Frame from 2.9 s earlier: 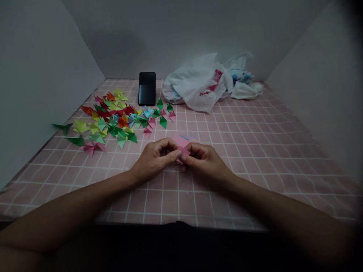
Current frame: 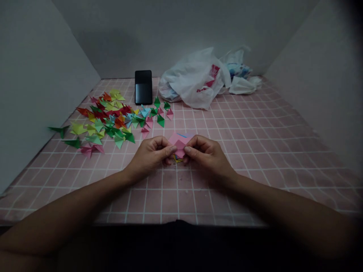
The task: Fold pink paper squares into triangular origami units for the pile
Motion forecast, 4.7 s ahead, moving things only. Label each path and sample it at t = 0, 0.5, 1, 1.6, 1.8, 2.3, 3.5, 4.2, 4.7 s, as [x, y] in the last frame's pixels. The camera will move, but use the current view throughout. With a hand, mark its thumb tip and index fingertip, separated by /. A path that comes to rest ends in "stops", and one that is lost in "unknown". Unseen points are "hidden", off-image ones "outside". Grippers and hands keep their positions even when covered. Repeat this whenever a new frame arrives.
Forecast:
left hand: [179, 149]/[171, 153] [175, 146]/[172, 142] [173, 144]/[172, 148] [179, 150]/[174, 148] [179, 152]/[172, 146] [178, 151]/[174, 148] [177, 150]/[171, 144] [180, 152]/[178, 148] [181, 154]/[181, 148]
right hand: [183, 148]/[187, 153] [186, 143]/[192, 149] [183, 141]/[183, 152] [182, 146]/[186, 153] [180, 150]/[184, 146] [181, 151]/[183, 142] [181, 150]/[183, 141] [180, 150]/[182, 150] [182, 145]/[184, 148]

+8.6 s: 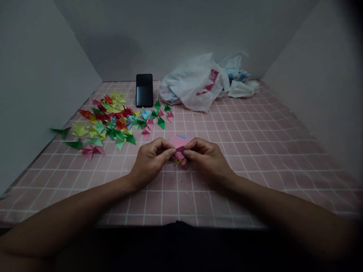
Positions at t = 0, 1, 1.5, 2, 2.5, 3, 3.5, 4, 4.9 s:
left hand: [178, 151]/[174, 152] [180, 151]/[176, 152] [177, 153]/[181, 145] [180, 157]/[183, 152] [180, 153]/[176, 154] [182, 153]/[176, 152] [182, 153]/[180, 155] [181, 153]/[180, 158] [178, 152]/[174, 153]
right hand: [181, 151]/[185, 152] [182, 152]/[184, 154] [184, 148]/[188, 152] [184, 152]/[190, 155] [182, 146]/[185, 155] [178, 153]/[183, 156] [178, 152]/[185, 159] [179, 152]/[182, 158] [180, 154]/[182, 160]

